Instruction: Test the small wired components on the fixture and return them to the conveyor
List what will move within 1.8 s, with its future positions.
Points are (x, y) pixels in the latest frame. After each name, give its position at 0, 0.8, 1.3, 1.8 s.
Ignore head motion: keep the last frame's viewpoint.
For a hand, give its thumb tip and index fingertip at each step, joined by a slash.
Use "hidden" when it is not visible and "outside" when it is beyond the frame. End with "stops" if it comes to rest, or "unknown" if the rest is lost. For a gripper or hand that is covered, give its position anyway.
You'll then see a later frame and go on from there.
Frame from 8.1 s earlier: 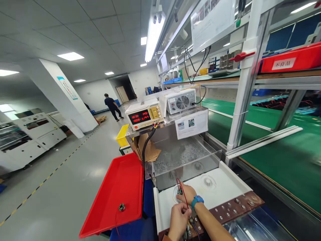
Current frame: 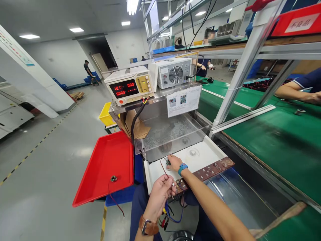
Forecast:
left hand: (174, 177)/(172, 180) (178, 174)/(178, 176) stops

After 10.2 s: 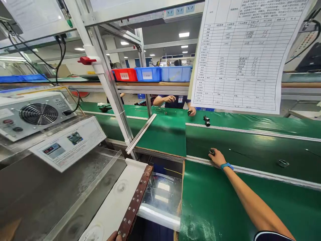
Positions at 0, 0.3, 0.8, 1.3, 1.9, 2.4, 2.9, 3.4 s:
small round component with red and black wires: (212, 152) (196, 147) outside outside outside outside outside outside
right hand: (209, 154)/(211, 149) (194, 149)/(197, 143) outside outside outside stops

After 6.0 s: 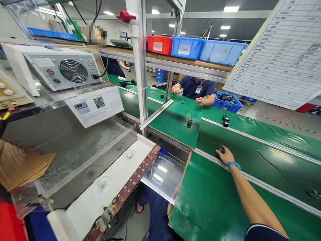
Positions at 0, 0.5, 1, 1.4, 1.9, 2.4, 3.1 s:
small round component with red and black wires: (222, 150) (229, 139) (106, 179) (97, 189) (95, 192) (95, 190) (97, 188)
right hand: (217, 150)/(221, 146) (224, 142)/(228, 134) (106, 188)/(99, 180) (92, 196)/(96, 189) (93, 200)/(94, 191) (94, 198)/(97, 188) (97, 197)/(98, 186)

